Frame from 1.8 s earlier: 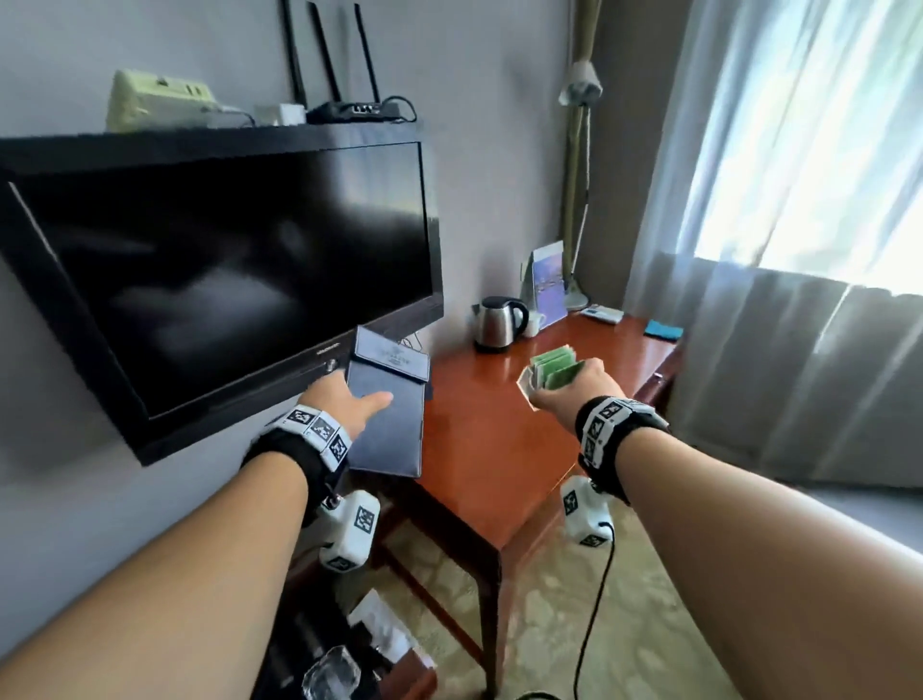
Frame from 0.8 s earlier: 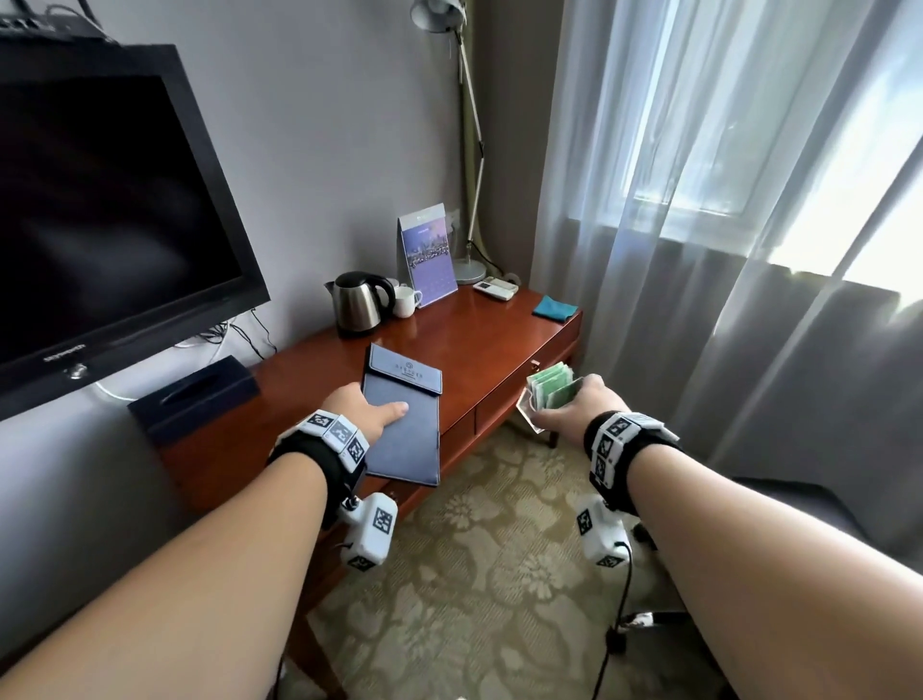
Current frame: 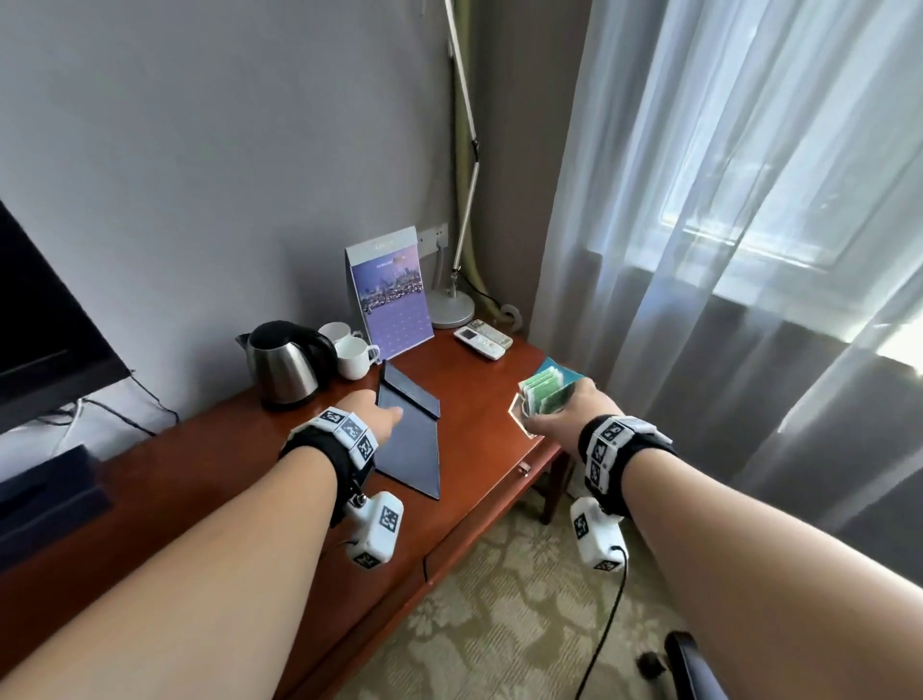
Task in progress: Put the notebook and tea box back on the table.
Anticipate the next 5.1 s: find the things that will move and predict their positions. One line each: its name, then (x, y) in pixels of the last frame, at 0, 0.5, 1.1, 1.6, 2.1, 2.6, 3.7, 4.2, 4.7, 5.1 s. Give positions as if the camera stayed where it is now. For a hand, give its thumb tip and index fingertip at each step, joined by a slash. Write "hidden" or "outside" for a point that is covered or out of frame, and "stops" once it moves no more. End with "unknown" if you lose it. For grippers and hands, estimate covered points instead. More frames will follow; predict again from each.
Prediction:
dark blue notebook: (410, 432) (423, 385) (433, 367) (438, 367) stops
clear tea box with green packets: (539, 397) (498, 331) (488, 322) (488, 327) (473, 317) (365, 317) (237, 417) (241, 423) (234, 413) (234, 413)
left hand: (401, 408)/(378, 408) (409, 376)/(398, 385) (420, 358)/(414, 372) unknown
right hand: (519, 413)/(566, 399) (482, 329)/(518, 324) (474, 317)/(502, 313) (477, 321)/(498, 316) (472, 315)/(485, 307) (372, 317)/(380, 305) (228, 417)/(249, 406) (244, 421)/(250, 418) (243, 407)/(251, 400) (239, 350)/(248, 331)

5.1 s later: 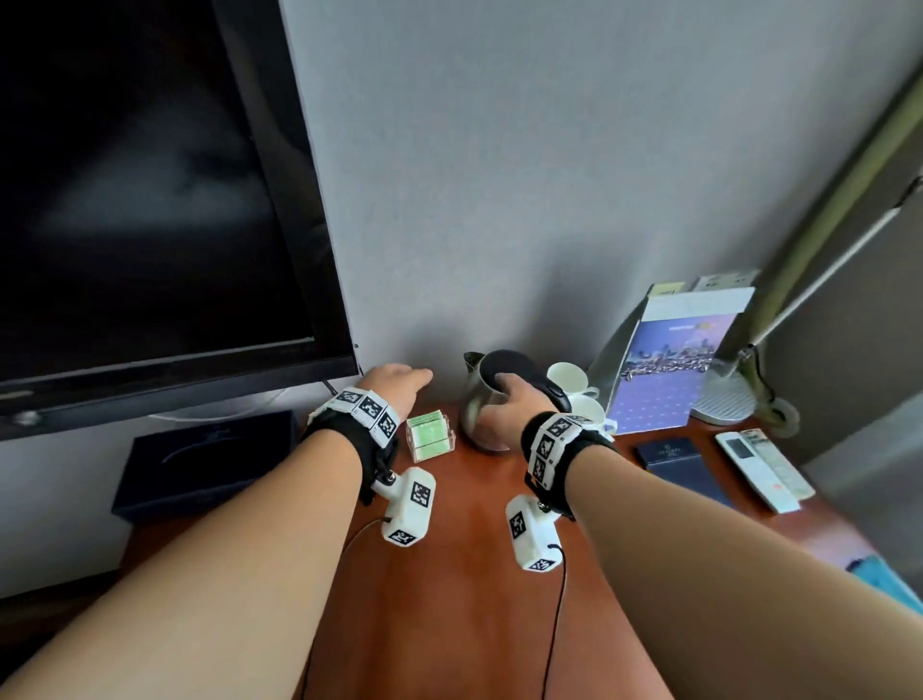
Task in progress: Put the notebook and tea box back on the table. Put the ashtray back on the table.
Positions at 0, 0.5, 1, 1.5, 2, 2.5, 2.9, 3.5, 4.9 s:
left hand: (435, 371)/(425, 388) (601, 451)/(560, 435) outside unknown
right hand: (482, 412)/(494, 377) (699, 510)/(700, 422) outside unknown

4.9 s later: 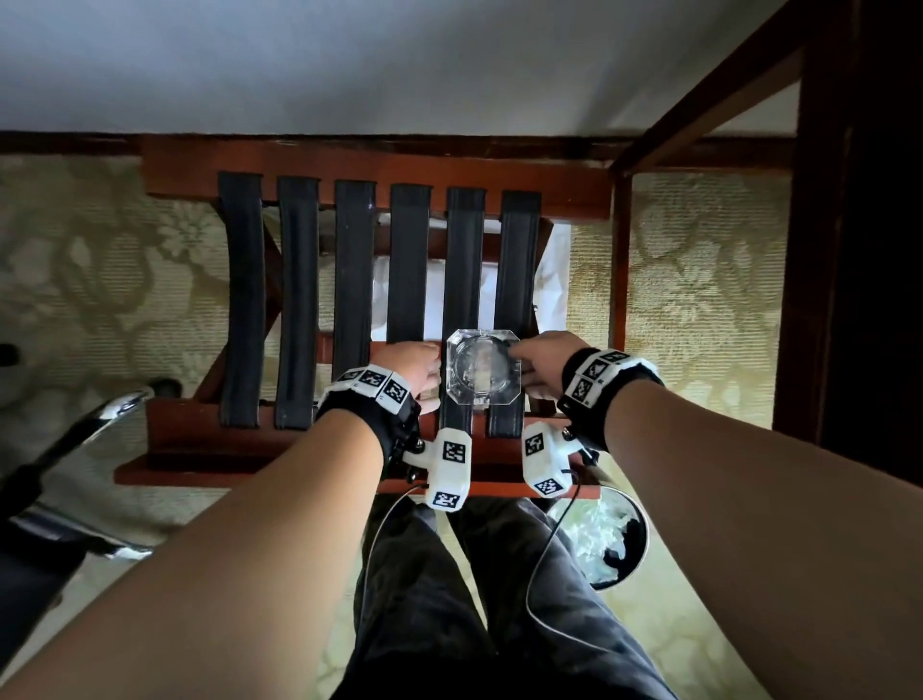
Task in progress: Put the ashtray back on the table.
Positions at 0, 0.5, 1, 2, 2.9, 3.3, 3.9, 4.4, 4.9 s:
clear glass ashtray: (482, 368) (480, 367) (584, 317) hidden hidden hidden outside outside outside
left hand: (439, 357)/(449, 352) (443, 360)/(447, 345) (518, 292)/(555, 274) unknown
right hand: (504, 353)/(514, 360) (499, 359)/(507, 364) (628, 310)/(644, 302) unknown

